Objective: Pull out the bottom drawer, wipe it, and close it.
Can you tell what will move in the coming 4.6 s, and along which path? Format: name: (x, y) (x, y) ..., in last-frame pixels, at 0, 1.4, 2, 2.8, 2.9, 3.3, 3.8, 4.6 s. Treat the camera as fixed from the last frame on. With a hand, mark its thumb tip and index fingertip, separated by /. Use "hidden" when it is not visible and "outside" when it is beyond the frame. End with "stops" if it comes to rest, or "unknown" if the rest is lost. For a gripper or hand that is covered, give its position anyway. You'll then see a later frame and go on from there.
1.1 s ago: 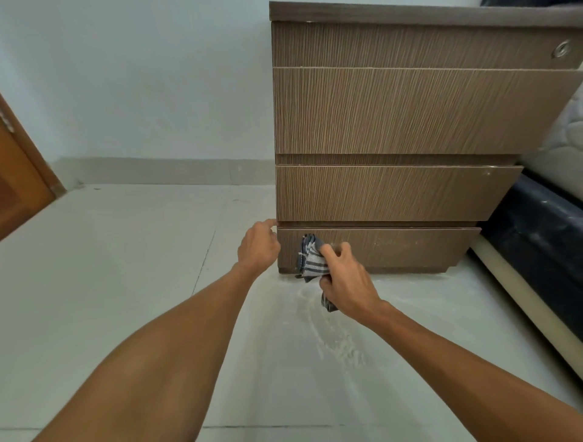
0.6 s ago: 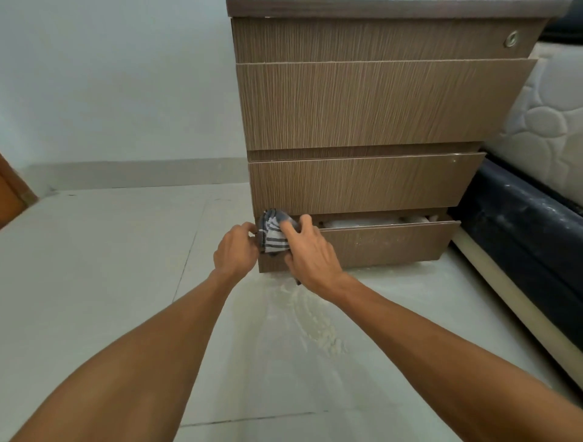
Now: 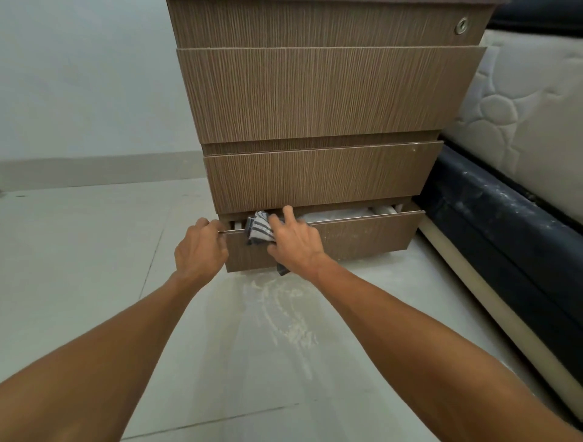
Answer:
gray plaid rag: (262, 230) (419, 250) (401, 226) (293, 221) (280, 223) (245, 229) (213, 282) (317, 249)
brown wood-grain drawer: (325, 241) (325, 241) (318, 234) stops
left hand: (220, 233)/(220, 227) (227, 230)/(224, 227) (227, 219)/(213, 211) (223, 218)/(216, 213) (221, 219)/(217, 216) (206, 211)/(215, 212) (210, 215)/(212, 216) (236, 224)/(225, 224)
right hand: (272, 245)/(276, 221) (414, 248)/(423, 248) (395, 225)/(404, 216) (294, 214)/(320, 224) (282, 218)/(308, 227) (241, 230)/(258, 231) (212, 268)/(219, 269) (330, 246)/(323, 240)

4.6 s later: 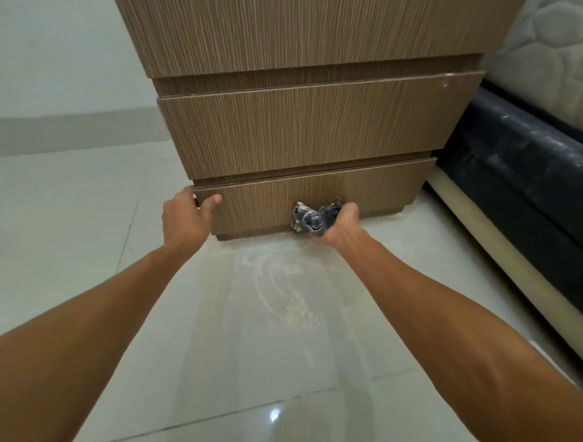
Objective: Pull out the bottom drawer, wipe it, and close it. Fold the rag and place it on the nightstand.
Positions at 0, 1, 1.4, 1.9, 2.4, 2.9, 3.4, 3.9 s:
gray plaid rag: (316, 219) (317, 229) (227, 255) (169, 312) hidden hidden outside outside
left hand: (216, 192)/(203, 192) (215, 195)/(204, 190) (191, 208)/(195, 225) (117, 284)/(125, 321) unknown
right hand: (332, 214)/(323, 207) (327, 222)/(322, 219) (237, 239)/(224, 242) (235, 227)/(171, 287) unknown

